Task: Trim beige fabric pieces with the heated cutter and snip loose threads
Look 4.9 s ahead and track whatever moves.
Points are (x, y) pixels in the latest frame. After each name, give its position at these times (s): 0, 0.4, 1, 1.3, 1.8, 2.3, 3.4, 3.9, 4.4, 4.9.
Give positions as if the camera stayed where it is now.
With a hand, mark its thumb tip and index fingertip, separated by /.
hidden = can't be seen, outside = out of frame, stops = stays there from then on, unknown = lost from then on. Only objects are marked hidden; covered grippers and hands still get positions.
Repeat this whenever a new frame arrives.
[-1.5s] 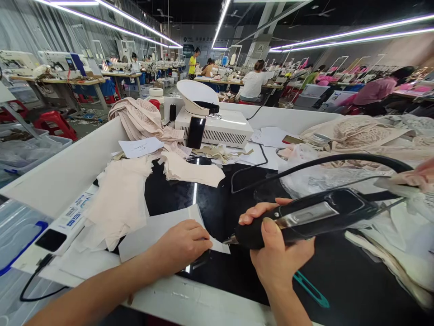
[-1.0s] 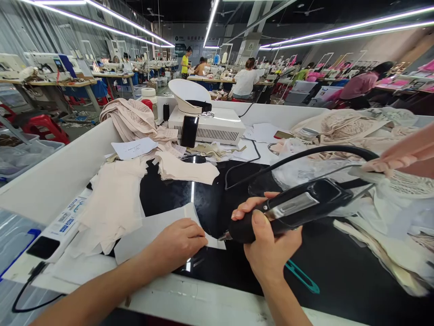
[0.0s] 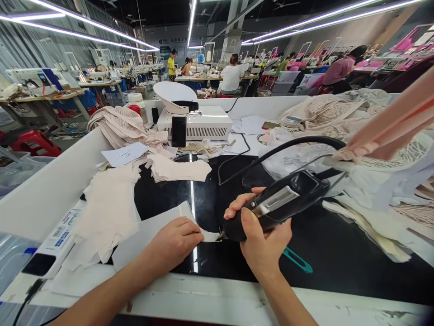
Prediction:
black heated cutter: (277, 204) (271, 189) (247, 187) (244, 189) (240, 187) (239, 186) (237, 190) (240, 195) (235, 196) (240, 204)
pale beige fabric piece: (166, 225) (183, 224) (181, 251) (178, 252) (176, 253) (175, 254) stops
left hand: (200, 237)/(205, 242) (186, 221)/(190, 222) (181, 232)/(187, 230) (189, 248)/(201, 226) (188, 248)/(195, 228) (188, 251)/(199, 227) stops
right hand: (238, 203)/(254, 193) (240, 188)/(255, 185) (220, 192)/(232, 188) (218, 194)/(230, 191) (213, 193)/(225, 189) (213, 193)/(224, 189) (210, 194)/(220, 188) (211, 201)/(220, 192) (209, 203)/(219, 192) (210, 212)/(219, 196)

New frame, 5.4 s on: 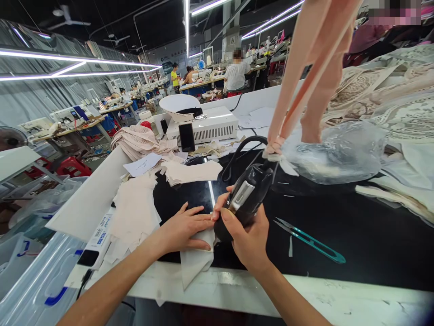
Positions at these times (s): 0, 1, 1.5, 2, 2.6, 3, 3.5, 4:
black heated cutter: (246, 197) (259, 195) (262, 194) (275, 197) (277, 198) (249, 176) (229, 173) (226, 174)
pale beige fabric piece: (197, 256) (203, 242) (200, 244) (205, 246) (205, 249) (203, 248) stops
left hand: (209, 252)/(217, 228) (195, 250)/(207, 248) (192, 230)/(206, 227) (202, 225)/(209, 226) (202, 228)/(209, 226) stops
right hand: (218, 205)/(228, 191) (226, 202)/(237, 192) (231, 201)/(241, 188) (238, 202)/(250, 189) (239, 203)/(253, 189) (219, 184)/(232, 175) (204, 179)/(215, 173) (203, 179)/(215, 174)

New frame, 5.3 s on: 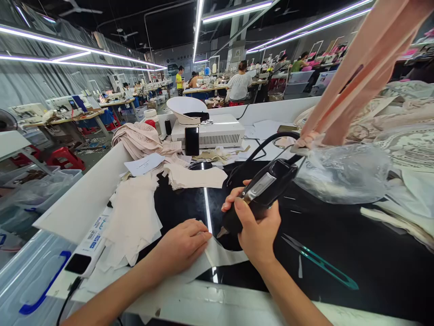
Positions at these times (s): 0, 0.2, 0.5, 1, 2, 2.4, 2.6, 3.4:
black heated cutter: (262, 191) (260, 192) (256, 193) (248, 194) (300, 216) (308, 221) (308, 221) (281, 214)
pale beige fabric piece: (205, 259) (206, 260) (206, 260) (205, 261) (202, 248) (199, 246) stops
left hand: (207, 242)/(213, 239) (209, 247)/(214, 245) (206, 249)/(214, 246) (204, 250)/(213, 249) (215, 257)/(221, 257) (215, 261)/(220, 259) (222, 272)/(222, 260) (223, 278)/(224, 262)
right hand: (231, 194)/(243, 188) (229, 196)/(240, 190) (224, 196)/(236, 190) (221, 197)/(231, 197) (255, 216)/(270, 203) (258, 218)/(276, 206) (258, 220)/(278, 207) (243, 213)/(258, 203)

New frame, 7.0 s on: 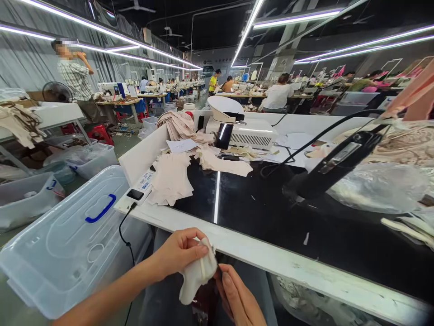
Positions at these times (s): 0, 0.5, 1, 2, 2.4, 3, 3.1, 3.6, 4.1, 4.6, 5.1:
pale beige fabric piece: (199, 270) (198, 273) (197, 281) (195, 282) (194, 281) (194, 282) (194, 283) (195, 283) stops
left hand: (213, 246)/(207, 249) (212, 249)/(200, 256) (210, 255)/(196, 261) (205, 256)/(193, 263) (204, 257)/(193, 265) (204, 258)/(195, 267) (205, 259)/(195, 267) (206, 261)/(196, 269) (206, 264)/(197, 271) (208, 262)/(197, 272) (209, 265)/(198, 275)

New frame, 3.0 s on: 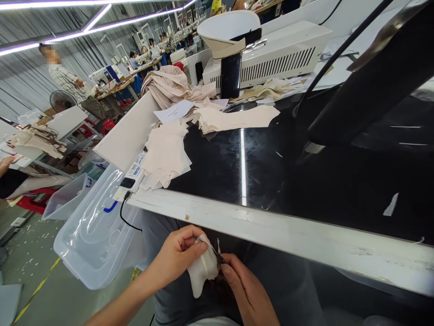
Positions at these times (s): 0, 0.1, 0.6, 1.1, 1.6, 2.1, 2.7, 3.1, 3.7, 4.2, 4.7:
pale beige fabric piece: (203, 266) (203, 267) (204, 267) (206, 269) (206, 268) (207, 269) (208, 274) stops
left hand: (211, 241)/(206, 247) (211, 242)/(206, 248) (213, 244)/(208, 249) (214, 247)/(210, 251) (216, 245)/(211, 251) (217, 248)/(213, 255) (219, 251)/(213, 257) (219, 251)/(213, 257) (220, 251)/(213, 257) (217, 246)/(211, 256) (218, 248)/(211, 257)

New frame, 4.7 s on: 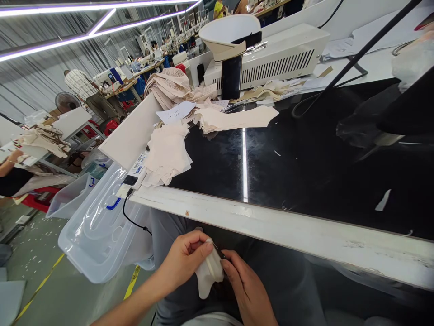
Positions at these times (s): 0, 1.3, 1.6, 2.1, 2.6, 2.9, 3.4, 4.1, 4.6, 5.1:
right hand: (222, 256)/(211, 259) (224, 257)/(212, 256) (223, 257)/(212, 259) (224, 257)/(213, 260) (233, 266)/(221, 260) (229, 264)/(217, 262) (227, 263)/(215, 264) (226, 263)/(215, 261) (225, 261)/(214, 267) (223, 262)/(212, 265)

